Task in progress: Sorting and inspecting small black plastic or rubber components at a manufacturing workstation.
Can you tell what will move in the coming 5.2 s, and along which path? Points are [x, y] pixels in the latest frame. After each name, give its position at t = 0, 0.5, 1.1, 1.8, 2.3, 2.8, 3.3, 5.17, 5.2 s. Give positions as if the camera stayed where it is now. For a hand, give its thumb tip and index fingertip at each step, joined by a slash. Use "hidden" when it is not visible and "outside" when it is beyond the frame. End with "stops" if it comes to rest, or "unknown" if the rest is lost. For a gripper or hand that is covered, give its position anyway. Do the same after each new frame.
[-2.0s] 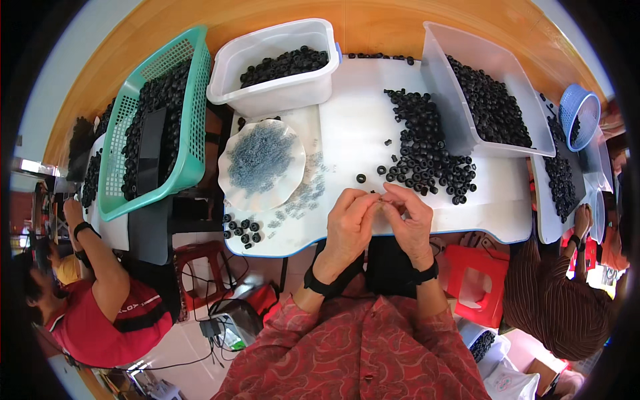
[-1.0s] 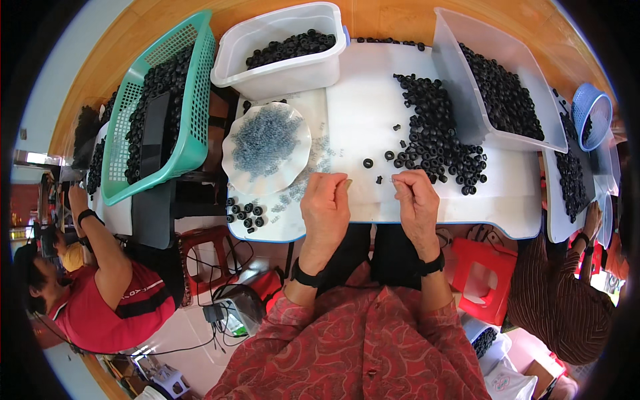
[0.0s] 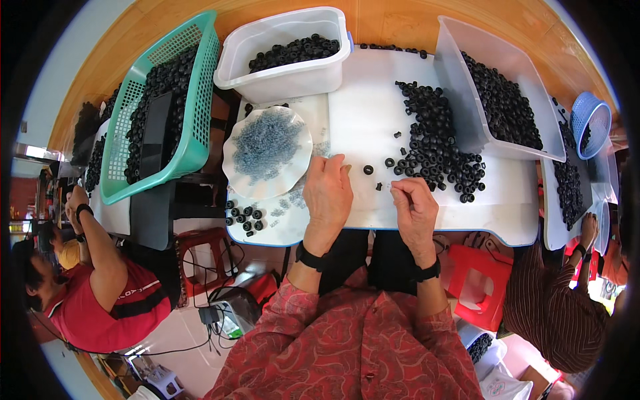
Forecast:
round black plastic housing: [368, 170] [368, 170] [368, 170] [368, 170] [368, 170] [370, 171] [368, 188] [360, 212] [360, 212]
left hand: [343, 167]/[341, 159] [344, 167]/[340, 158] [346, 164]/[341, 157] [348, 167]/[344, 166] [352, 173]/[351, 167] [372, 177]/[371, 165] [361, 183]/[371, 178] [352, 204]/[366, 204] [353, 204]/[365, 204]
right hand: [394, 189]/[397, 186] [394, 190]/[397, 186] [394, 189]/[397, 186] [393, 189]/[396, 185] [394, 188]/[397, 184] [395, 187]/[397, 183] [395, 191]/[397, 188] [370, 208]/[371, 213] [370, 208]/[371, 213]

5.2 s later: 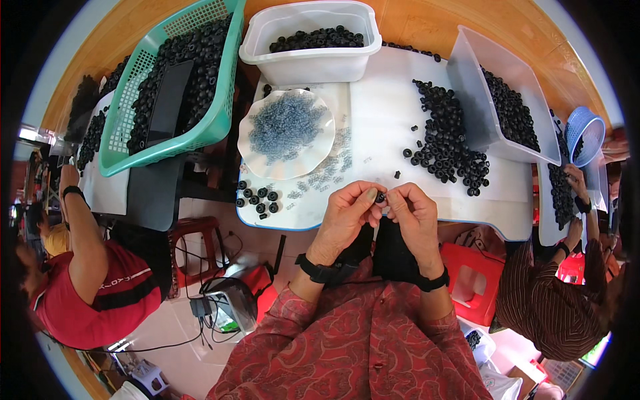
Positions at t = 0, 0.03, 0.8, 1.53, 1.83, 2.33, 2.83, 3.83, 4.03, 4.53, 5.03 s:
small black plastic plunger: [397, 174] [397, 174] [397, 174] [394, 180] [393, 183] [391, 187] [394, 190] [391, 197] stops
right hand: [389, 194]/[389, 199] [389, 194]/[389, 199] [385, 199]/[385, 202] [402, 184]/[397, 175] [402, 177]/[400, 165] [395, 190]/[398, 176] [398, 195]/[402, 179] [394, 201]/[400, 186] stops

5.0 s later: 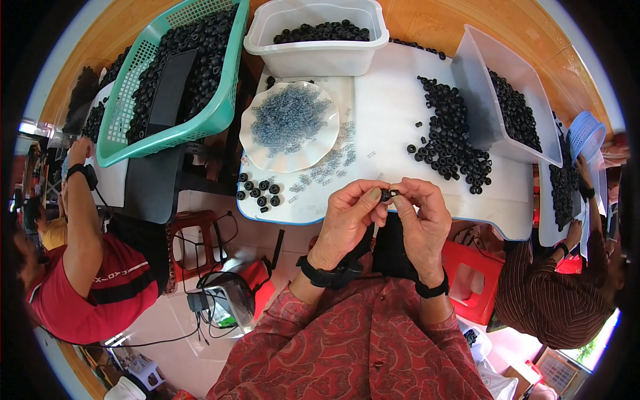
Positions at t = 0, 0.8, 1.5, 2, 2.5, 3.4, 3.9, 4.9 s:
small black plastic plunger: [394, 193] [391, 194] [389, 198] [384, 199] [386, 202] [384, 201] [385, 200] hidden
right hand: [397, 197]/[404, 181] [395, 199]/[401, 185] [394, 201]/[400, 190] [390, 202]/[398, 188] [391, 205]/[405, 180] [391, 204]/[389, 196] stops

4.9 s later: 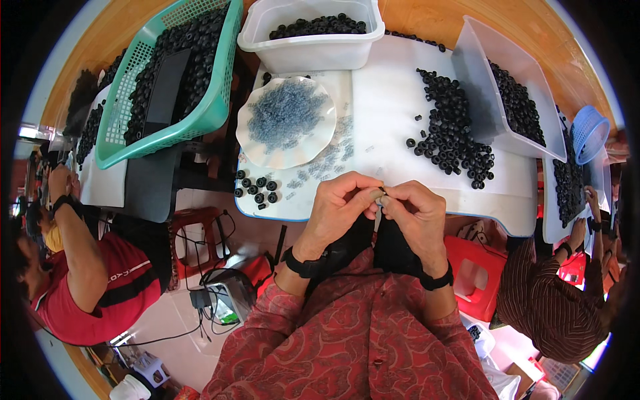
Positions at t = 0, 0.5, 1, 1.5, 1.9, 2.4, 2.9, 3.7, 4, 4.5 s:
round black plastic housing: [382, 190] hidden hidden hidden hidden hidden hidden [392, 175] [391, 189] [392, 208]
left hand: [375, 189]/[381, 186] [382, 160]/[383, 154] [385, 162]/[386, 158] [387, 174]/[386, 161] [390, 173]/[390, 162] [390, 175]/[393, 169] [383, 156]/[386, 150] [389, 179]/[393, 165] [391, 199]/[393, 181] [392, 219]/[396, 200]
right hand: [386, 198]/[386, 193] [390, 166]/[390, 161] [396, 165]/[393, 160] [373, 168]/[376, 147] [365, 172]/[359, 148] [373, 174]/[366, 152] [404, 167]/[404, 154] [400, 181]/[399, 175] [402, 194]/[399, 189] [403, 210]/[402, 213]

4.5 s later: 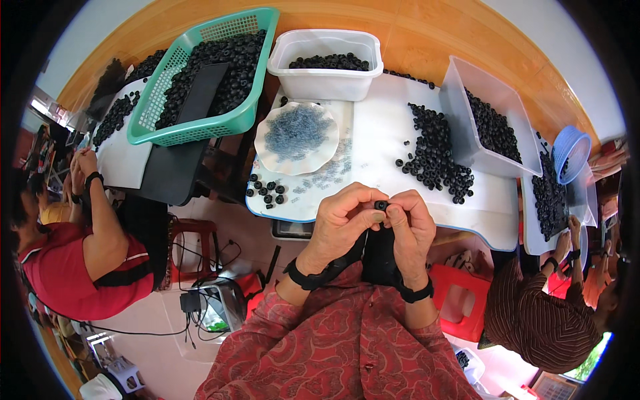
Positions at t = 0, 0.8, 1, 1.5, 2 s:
left hand: [381, 215]/[384, 199] [373, 210]/[377, 200] [370, 209]/[376, 197] [366, 204]/[376, 190] [378, 212]/[382, 191]

